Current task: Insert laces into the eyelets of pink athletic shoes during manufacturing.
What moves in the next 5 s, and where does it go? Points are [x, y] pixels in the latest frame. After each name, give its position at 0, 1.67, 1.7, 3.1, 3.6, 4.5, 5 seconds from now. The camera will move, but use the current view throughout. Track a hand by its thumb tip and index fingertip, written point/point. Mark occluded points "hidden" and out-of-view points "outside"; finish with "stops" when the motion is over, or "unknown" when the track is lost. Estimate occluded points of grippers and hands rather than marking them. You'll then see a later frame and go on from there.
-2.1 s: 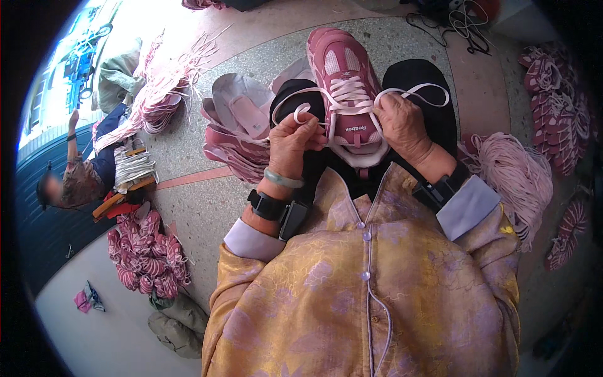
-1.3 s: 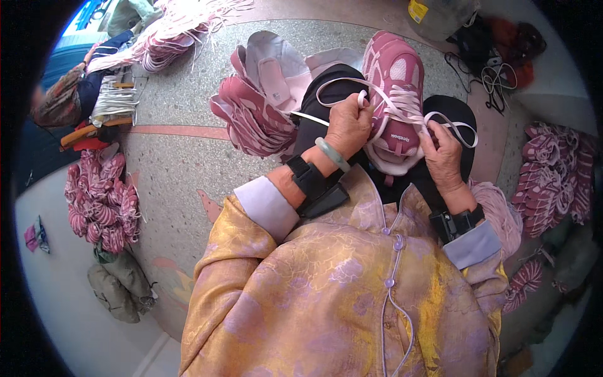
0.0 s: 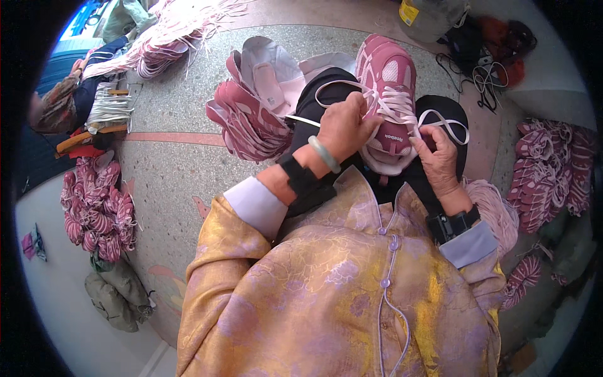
pale pink shoelace: [393, 107] [394, 112] [393, 111] [393, 113] [402, 107] [382, 116] [384, 116]
left hand: [380, 123]/[367, 108] [368, 106]/[373, 91] [365, 108]/[372, 94] [375, 97]/[374, 108] [393, 134]/[399, 127] [211, 142]/[210, 140] [338, 135]/[348, 118]
right hand: [415, 139]/[420, 133] [413, 158]/[418, 143] [412, 158]/[418, 144] [443, 194]/[449, 191] [403, 142]/[406, 130] [409, 150]/[417, 144] [411, 141]/[417, 132]

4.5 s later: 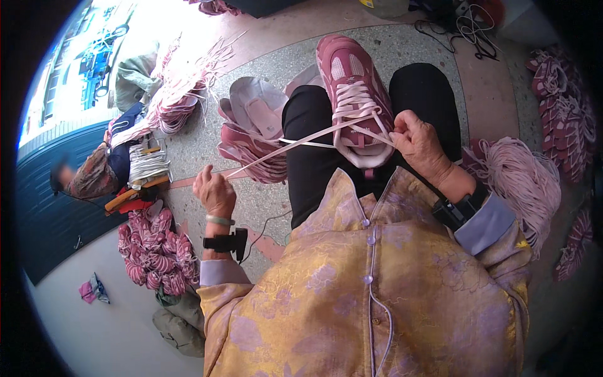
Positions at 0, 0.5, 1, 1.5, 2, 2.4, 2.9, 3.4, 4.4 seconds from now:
left hand: [227, 178]/[226, 177] [322, 144]/[323, 125] [321, 153]/[318, 149] [232, 163]/[234, 158] [311, 155]/[312, 166] [331, 120]/[333, 130] [318, 148]/[320, 150] [251, 119]/[258, 127] [328, 120]/[327, 127]
right hand: [392, 134]/[398, 125] [393, 124]/[396, 114] [391, 131]/[397, 124] [491, 117]/[489, 110] [429, 145]/[427, 149] [387, 109]/[383, 117] [384, 115]/[382, 120] [378, 111]/[379, 115] [392, 117]/[395, 112]

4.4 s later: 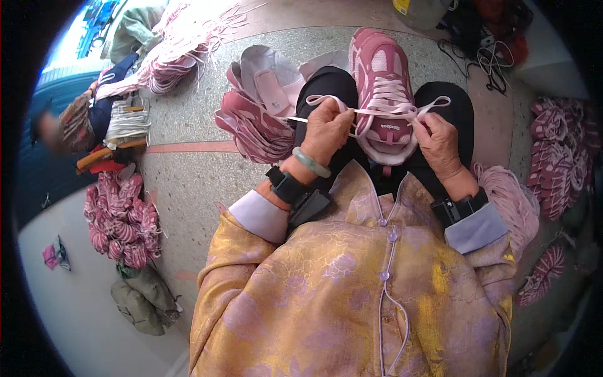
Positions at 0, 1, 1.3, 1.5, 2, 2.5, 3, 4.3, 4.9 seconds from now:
left hand: [353, 109]/[350, 116] [369, 109]/[361, 105] [369, 107]/[359, 104] [365, 106]/[355, 103] [368, 106]/[356, 102] [338, 88]/[340, 94] [349, 106]/[344, 99] [299, 168]/[298, 171] [268, 103]/[256, 100]
right hand: [415, 122]/[418, 119] [383, 126]/[382, 117] [376, 122]/[375, 116] [376, 123]/[373, 114] [372, 120]/[371, 114] [386, 130]/[389, 129] [440, 150]/[444, 147] [409, 130]/[422, 108] [422, 110]/[419, 105]

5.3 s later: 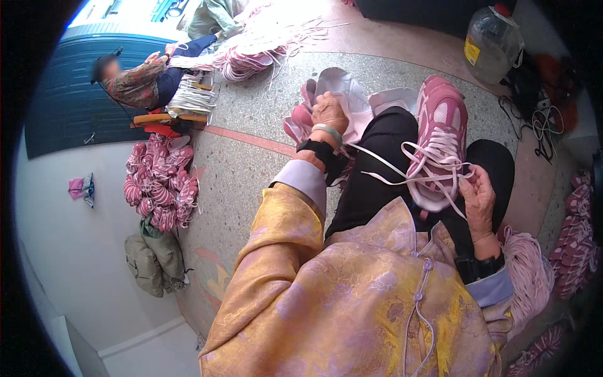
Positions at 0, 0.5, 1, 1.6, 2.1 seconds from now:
pale pink shoelace: [438, 159] [437, 157] [438, 156] [437, 148] [436, 143]
pink shoe upper with pale lining: [343, 104] [326, 115] [368, 130] [380, 115] [375, 119]
left hand: [338, 108]/[331, 98] [303, 120]/[298, 118] [311, 124]/[314, 121] [348, 120]/[340, 117] [357, 178]/[353, 155]
right hand: [463, 178]/[468, 165] [450, 188]/[468, 163] [459, 180]/[468, 159] [453, 176]/[462, 174] [460, 163]/[463, 171]

